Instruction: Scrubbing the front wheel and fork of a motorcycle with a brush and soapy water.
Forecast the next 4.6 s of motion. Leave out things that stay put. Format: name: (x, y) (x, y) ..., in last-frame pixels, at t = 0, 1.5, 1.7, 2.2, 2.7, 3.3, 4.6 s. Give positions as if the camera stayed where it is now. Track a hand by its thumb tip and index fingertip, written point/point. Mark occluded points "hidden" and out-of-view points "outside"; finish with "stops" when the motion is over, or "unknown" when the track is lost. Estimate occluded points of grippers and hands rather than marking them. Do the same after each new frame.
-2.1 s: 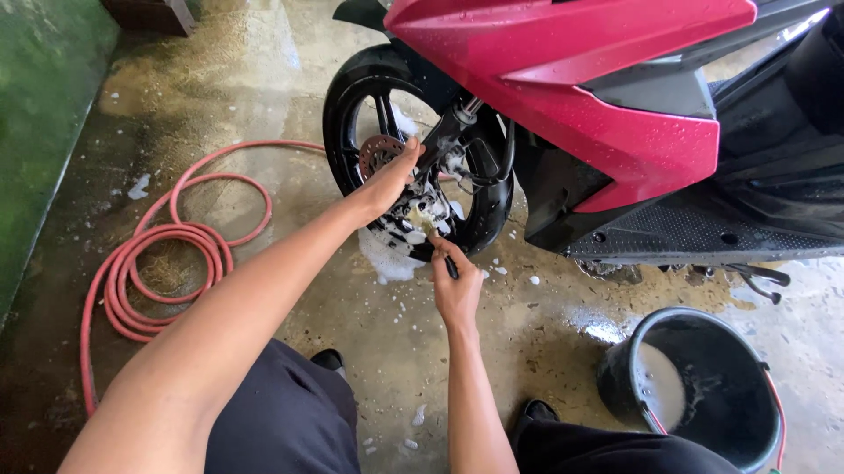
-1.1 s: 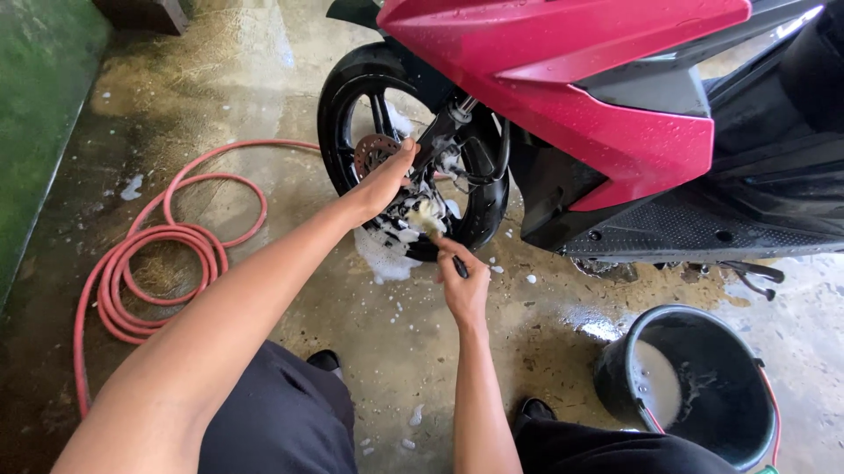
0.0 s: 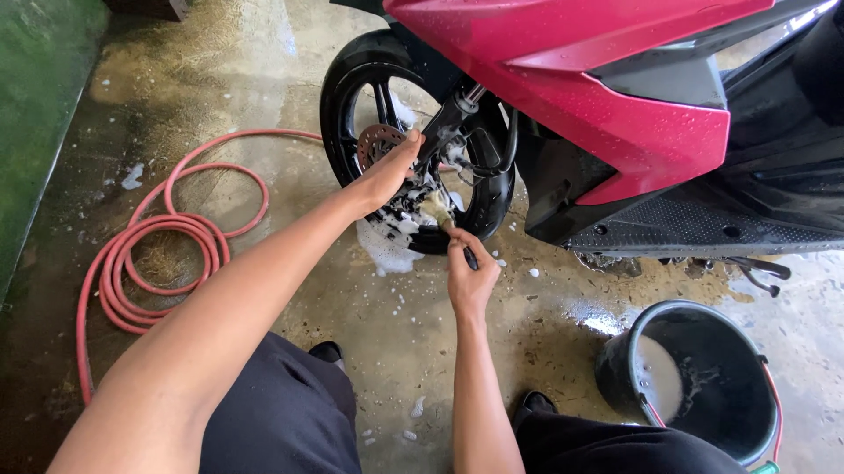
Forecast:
small paintbrush with pale bristles: (452, 232) (447, 226) (447, 225) (448, 230) (477, 235) (468, 233) (452, 244)
right hand: (455, 246)/(450, 236) (448, 248)/(439, 234) (449, 247)/(440, 234) (452, 249)/(443, 236) (480, 247)/(475, 234) (481, 242)/(479, 228) (472, 253)/(469, 244)

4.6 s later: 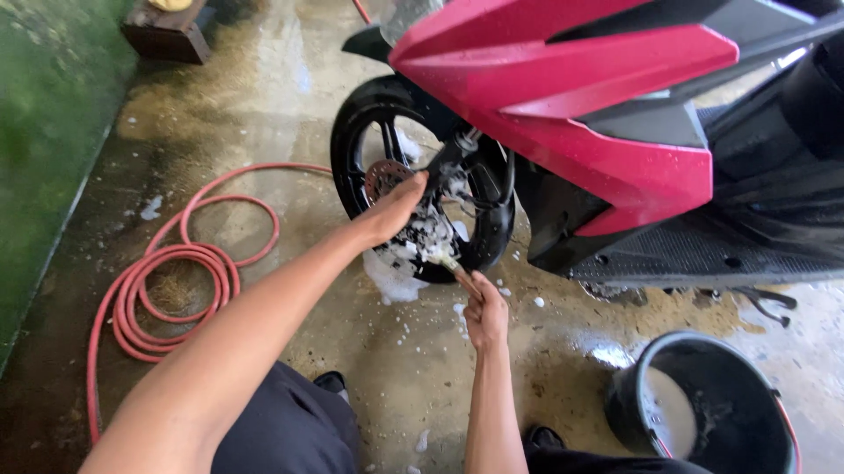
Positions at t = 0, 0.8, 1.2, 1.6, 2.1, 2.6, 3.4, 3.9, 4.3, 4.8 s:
left hand: (425, 174)/(429, 170) (422, 162)/(431, 164) (422, 158)/(428, 160) (420, 155)/(431, 160) (420, 156)/(432, 158) (420, 155)/(431, 160) (416, 156)/(427, 159) (419, 156)/(430, 158) stops

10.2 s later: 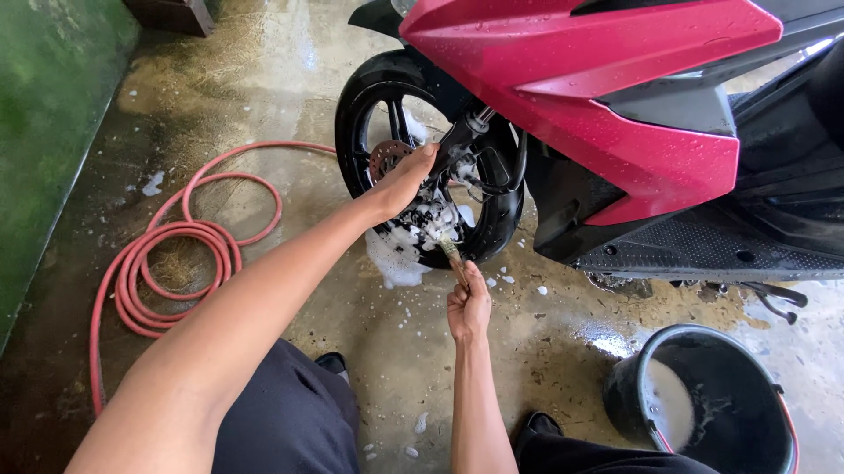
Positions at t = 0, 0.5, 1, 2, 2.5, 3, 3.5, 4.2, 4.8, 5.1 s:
small paintbrush with pale bristles: (455, 259) (455, 261) (452, 264) (467, 255) (470, 252) (468, 255) (467, 257) (469, 255) (473, 243) (480, 246)
right hand: (468, 271)/(470, 263) (469, 271)/(469, 261) (466, 275)/(467, 265) (480, 271)/(483, 261) (484, 264)/(486, 254) (482, 268)/(485, 258) (482, 268)/(485, 260) (483, 266)/(484, 258) (481, 257)/(483, 246) (485, 255)/(487, 245)

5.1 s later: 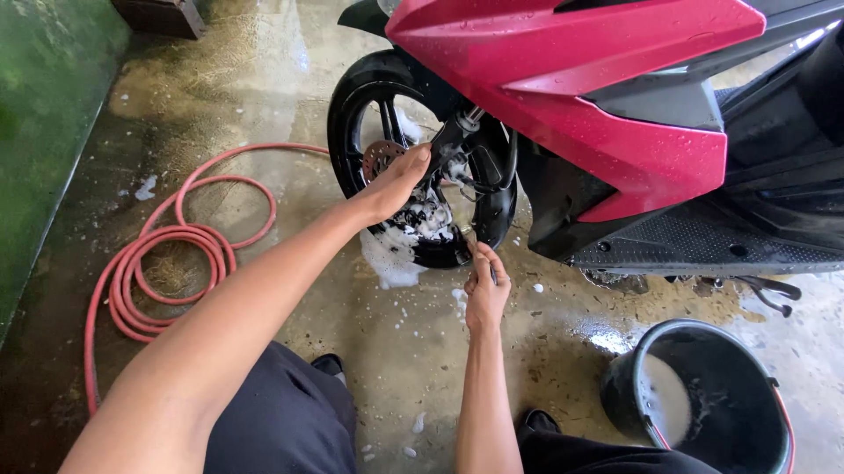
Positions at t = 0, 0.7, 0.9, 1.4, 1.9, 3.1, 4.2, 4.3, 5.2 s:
small paintbrush with pale bristles: (475, 246) (465, 256) (464, 256) (461, 257) (448, 264) (461, 256) (452, 260) (446, 260) (462, 251)
right hand: (479, 255)/(481, 245) (472, 267)/(473, 257) (472, 269)/(471, 260) (469, 269)/(466, 261) (462, 272)/(460, 263) (470, 274)/(473, 259) (466, 275)/(466, 260) (458, 275)/(460, 262) (469, 258)/(473, 246)

